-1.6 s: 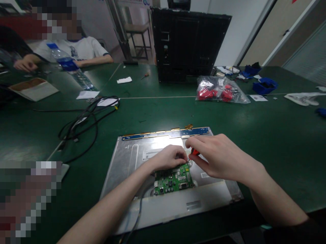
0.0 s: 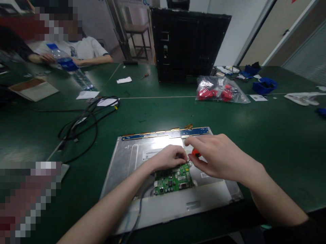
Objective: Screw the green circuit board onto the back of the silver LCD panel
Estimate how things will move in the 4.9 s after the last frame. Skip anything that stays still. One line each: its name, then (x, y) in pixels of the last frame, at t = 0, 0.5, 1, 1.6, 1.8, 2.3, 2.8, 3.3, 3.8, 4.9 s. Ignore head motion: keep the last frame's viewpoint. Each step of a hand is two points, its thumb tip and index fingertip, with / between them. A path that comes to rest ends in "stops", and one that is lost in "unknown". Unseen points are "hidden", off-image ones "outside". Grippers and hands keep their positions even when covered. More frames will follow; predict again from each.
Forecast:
left hand: (184, 162)/(185, 164) (184, 162)/(183, 164) (184, 162)/(184, 164) (184, 163)/(186, 163) (184, 162)/(185, 164) (184, 162)/(186, 163) (185, 162)/(186, 162) (184, 163)/(186, 163) (185, 162)/(185, 164) outside/(168, 239)

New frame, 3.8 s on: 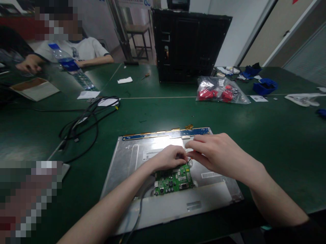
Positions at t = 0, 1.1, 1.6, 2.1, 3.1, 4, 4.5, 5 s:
orange-handled screwdriver: (193, 157) (194, 153) (192, 153) (193, 154) (198, 152) stops
left hand: (185, 163)/(185, 164) outside/(170, 239) unknown
right hand: (190, 153)/(191, 153) (193, 153)/(191, 152) (191, 154)/(190, 153) (192, 153)/(191, 152) (190, 155)/(194, 148) (195, 156)/(191, 151) (195, 155)/(188, 147) (194, 154)/(188, 147)

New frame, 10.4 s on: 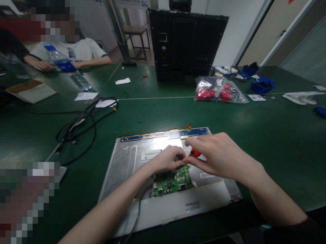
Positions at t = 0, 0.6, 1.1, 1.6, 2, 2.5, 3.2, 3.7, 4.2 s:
right hand: (187, 158)/(190, 151) (195, 158)/(190, 151) (191, 154)/(185, 146) (191, 155)/(186, 147) (188, 156)/(187, 147) (190, 155)/(187, 147) (190, 157)/(184, 144) (191, 157)/(185, 146) (193, 154)/(187, 147)

